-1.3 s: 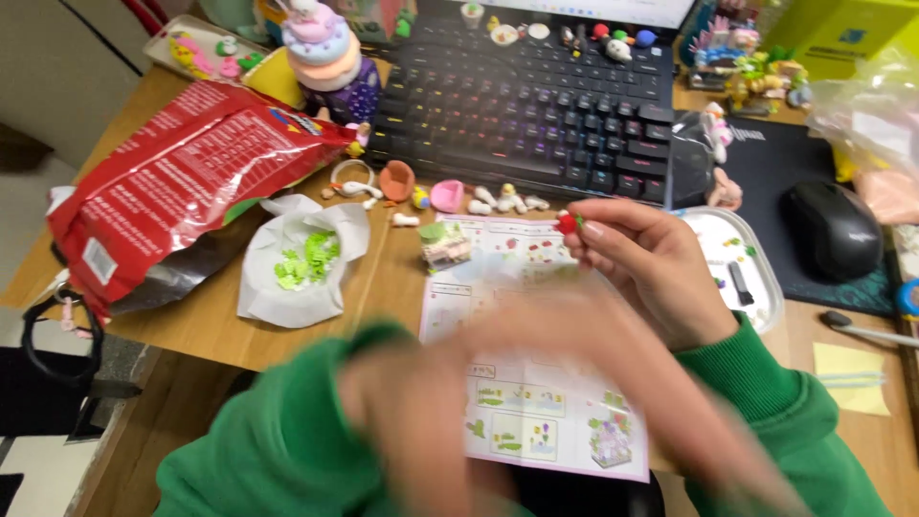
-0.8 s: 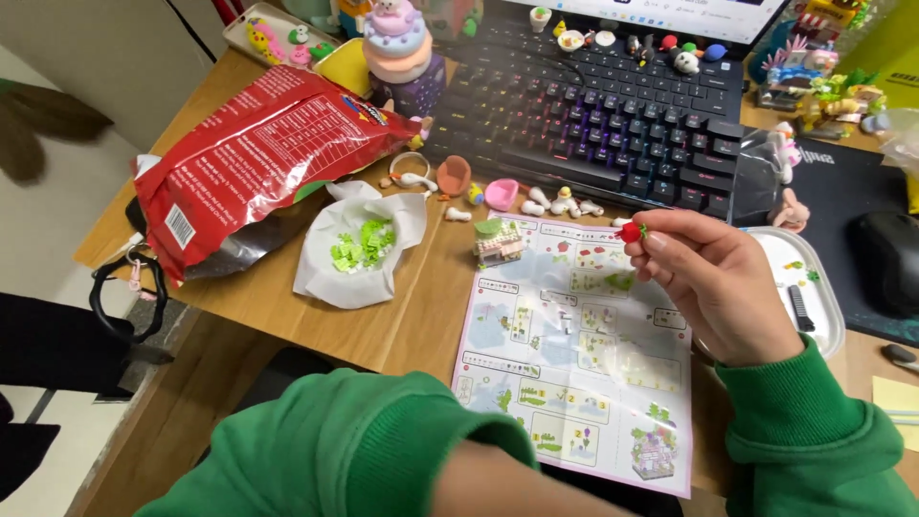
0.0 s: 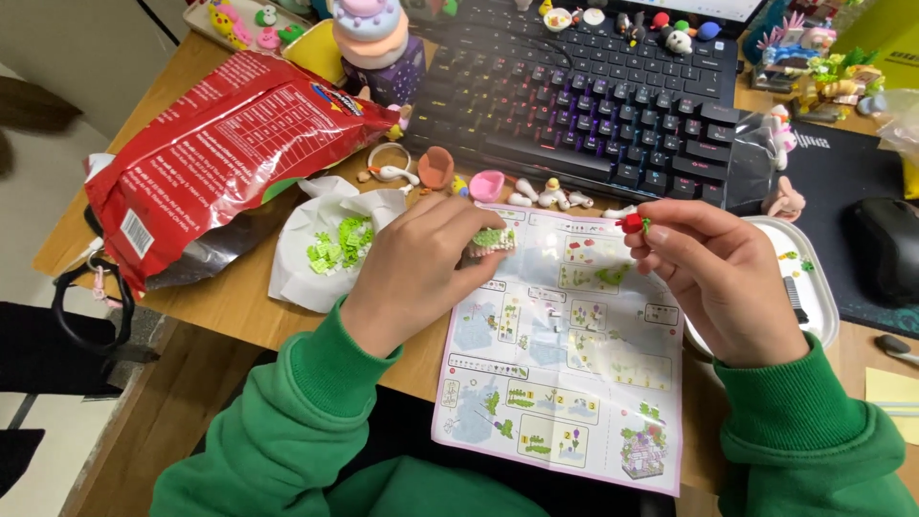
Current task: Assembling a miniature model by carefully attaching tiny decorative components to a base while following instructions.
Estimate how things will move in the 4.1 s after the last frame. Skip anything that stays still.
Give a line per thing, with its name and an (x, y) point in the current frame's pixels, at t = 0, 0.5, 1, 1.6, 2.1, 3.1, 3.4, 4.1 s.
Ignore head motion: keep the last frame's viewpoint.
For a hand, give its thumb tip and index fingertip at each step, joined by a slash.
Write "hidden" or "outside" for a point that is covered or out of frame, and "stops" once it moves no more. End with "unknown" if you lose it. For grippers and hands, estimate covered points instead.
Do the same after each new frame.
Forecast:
small red brick flower with green stem: (633, 223) (627, 226) (649, 210) (642, 218) (641, 214) (633, 231) (612, 213) (612, 213)
pink and white brick model base with green top: (491, 240) (531, 230) (511, 209) (510, 224) (510, 226) stops
left hand: (499, 255)/(496, 231) (545, 256)/(541, 226) (517, 225)/(517, 199) (514, 240)/(515, 211) (512, 243)/(512, 215) (504, 244)/(509, 215) stops
right hand: (654, 236)/(643, 212) (644, 236)/(630, 210) (670, 227)/(654, 201) (645, 243)/(637, 211) (641, 233)/(634, 206) (642, 247)/(646, 231) (609, 326)/(605, 315) (565, 302)/(566, 294)

